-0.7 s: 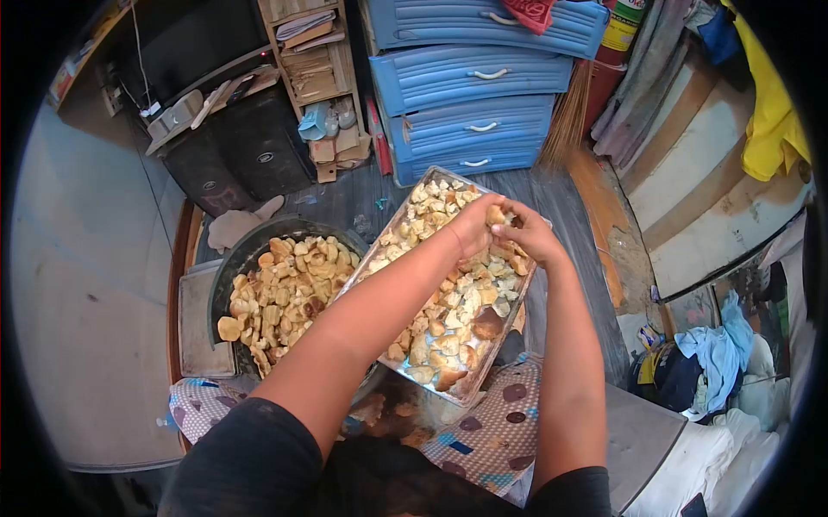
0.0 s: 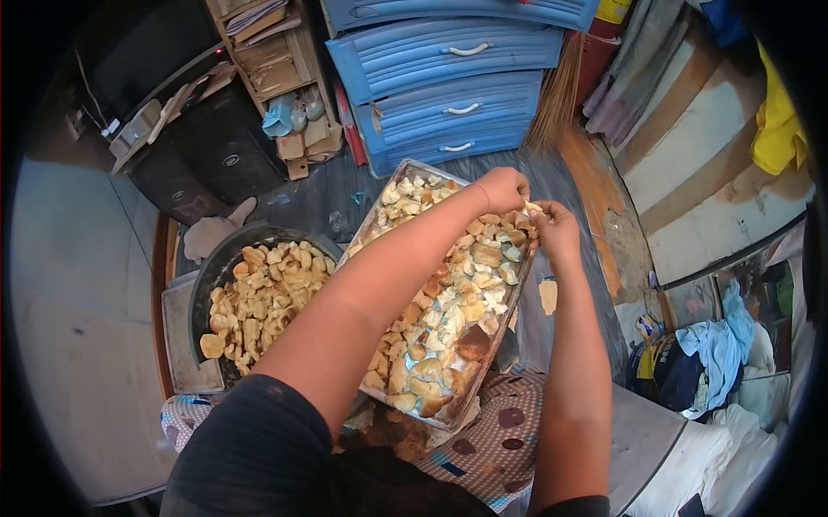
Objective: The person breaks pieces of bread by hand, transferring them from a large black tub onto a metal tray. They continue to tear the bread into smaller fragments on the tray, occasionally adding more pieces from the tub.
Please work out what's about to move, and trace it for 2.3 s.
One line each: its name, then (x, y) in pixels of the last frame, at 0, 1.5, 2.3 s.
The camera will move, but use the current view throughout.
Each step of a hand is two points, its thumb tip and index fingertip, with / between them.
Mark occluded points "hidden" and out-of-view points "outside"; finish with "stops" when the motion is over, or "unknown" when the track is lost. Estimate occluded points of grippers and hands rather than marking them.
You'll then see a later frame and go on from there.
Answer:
left hand: (523, 206)/(525, 200) (307, 303)/(306, 291) (142, 359)/(163, 325)
right hand: (531, 208)/(531, 206) (479, 229)/(476, 216) (275, 404)/(284, 383)

